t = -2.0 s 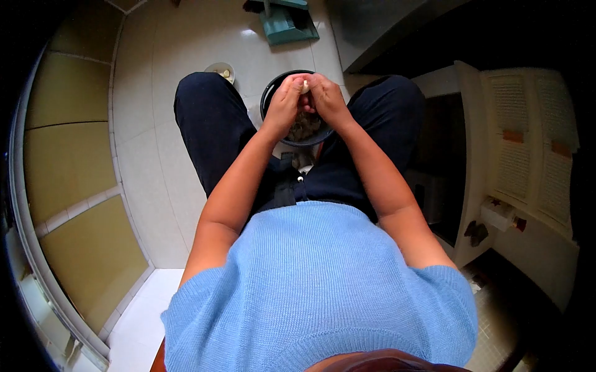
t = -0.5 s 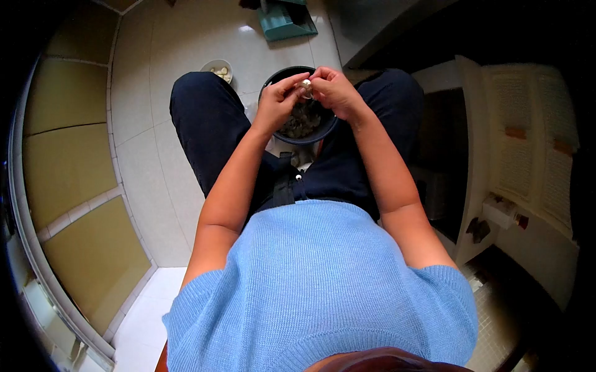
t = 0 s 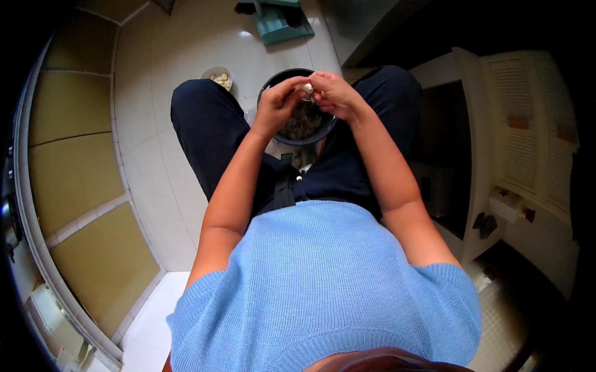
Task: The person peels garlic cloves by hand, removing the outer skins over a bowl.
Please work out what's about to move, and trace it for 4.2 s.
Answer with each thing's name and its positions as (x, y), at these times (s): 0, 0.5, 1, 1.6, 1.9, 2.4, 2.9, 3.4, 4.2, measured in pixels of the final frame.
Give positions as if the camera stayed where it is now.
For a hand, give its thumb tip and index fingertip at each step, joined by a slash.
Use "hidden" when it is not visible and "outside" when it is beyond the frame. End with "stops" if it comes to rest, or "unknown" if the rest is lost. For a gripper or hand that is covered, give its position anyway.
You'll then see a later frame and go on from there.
small white garlic clove: (307, 88) (295, 76) (294, 85) (282, 85) (278, 82) (276, 83) (277, 84) hidden hidden
plump cream garlic clove: hidden (315, 94) (310, 105) (294, 76) (297, 75) (295, 79) (298, 84) (298, 86) (298, 80)
left hand: (301, 93)/(307, 81) (297, 83)/(297, 71) (298, 85)/(294, 84) (276, 71)/(280, 72) (292, 79)/(293, 75) (290, 79)/(288, 76) (294, 83)/(291, 80) (295, 88)/(292, 86) (294, 83)/(291, 80)
right hand: (309, 79)/(312, 84) (304, 71)/(298, 84) (300, 83)/(296, 100) (304, 75)/(294, 79) (306, 74)/(297, 76) (303, 74)/(297, 80) (302, 75)/(298, 82) (302, 80)/(298, 86) (304, 74)/(298, 80)

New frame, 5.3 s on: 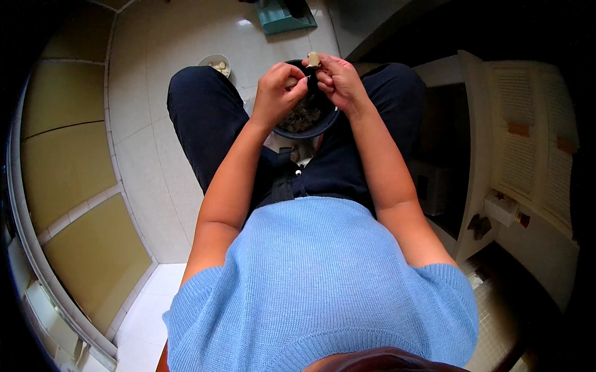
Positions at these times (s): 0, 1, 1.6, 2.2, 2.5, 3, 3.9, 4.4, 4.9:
plump cream garlic clove: (313, 60) (302, 65) (302, 71) (300, 73) (300, 73) (299, 75) (299, 76) (301, 74) (304, 67)
left hand: (306, 80)/(300, 79) (300, 69)/(298, 69) (295, 69)/(300, 71) (299, 71)/(296, 68) (295, 71)/(295, 70) (299, 76)/(295, 72) (296, 71)/(291, 74) (290, 67)/(291, 69) (285, 68)/(285, 68)
right hand: (324, 54)/(313, 58) (313, 62)/(304, 61) (309, 66)/(302, 66) (300, 75)/(298, 70) (301, 78)/(297, 72) (303, 78)/(300, 71) (303, 78)/(300, 72) (305, 75)/(304, 71) (308, 69)/(306, 65)

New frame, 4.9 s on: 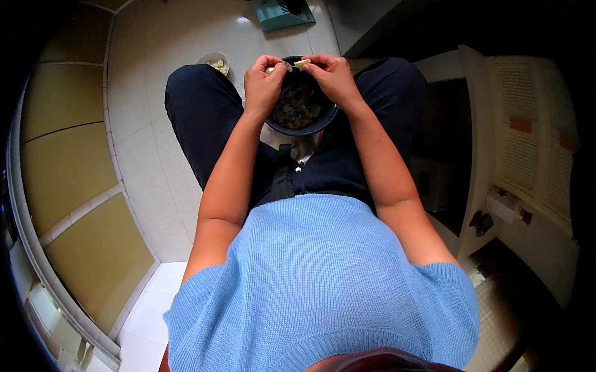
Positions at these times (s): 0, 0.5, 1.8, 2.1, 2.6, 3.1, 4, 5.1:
left hand: (283, 64)/(283, 65) (295, 67)/(290, 67) (291, 66)/(291, 69) stops

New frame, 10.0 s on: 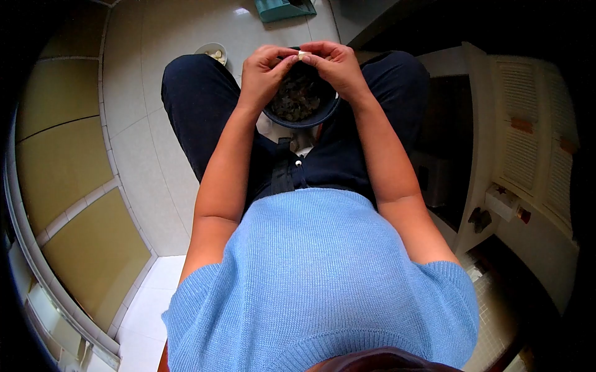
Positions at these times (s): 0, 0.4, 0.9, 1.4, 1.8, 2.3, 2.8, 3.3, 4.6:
left hand: (294, 59)/(295, 52) (292, 54)/(288, 53) (281, 51)/(281, 53) (285, 57)/(287, 56) (299, 57)/(301, 50) (293, 56)/(291, 52) (296, 56)/(292, 55) (292, 61)/(292, 61) (301, 63)/(301, 64)

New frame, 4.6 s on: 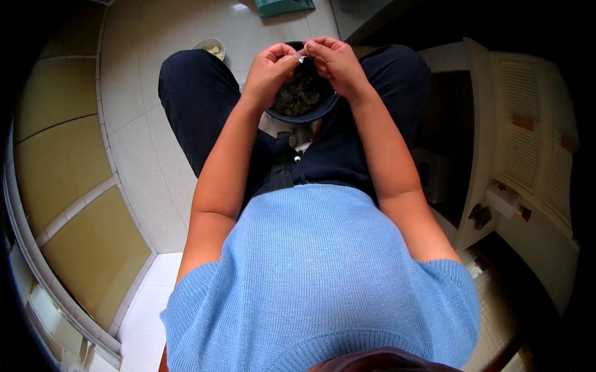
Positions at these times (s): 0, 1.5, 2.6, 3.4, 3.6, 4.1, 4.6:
left hand: (299, 58)/(299, 58) (300, 56)/(297, 53) (296, 58)/(294, 59) (299, 55)/(295, 50) (299, 55)/(293, 54) (286, 48)/(282, 48) (301, 52)/(294, 50)
right hand: (310, 43)/(306, 45) (310, 44)/(310, 46) (303, 48)/(297, 48) (304, 49)/(295, 47) (302, 51)/(293, 49) (309, 49)/(302, 42) (315, 41)/(309, 37)

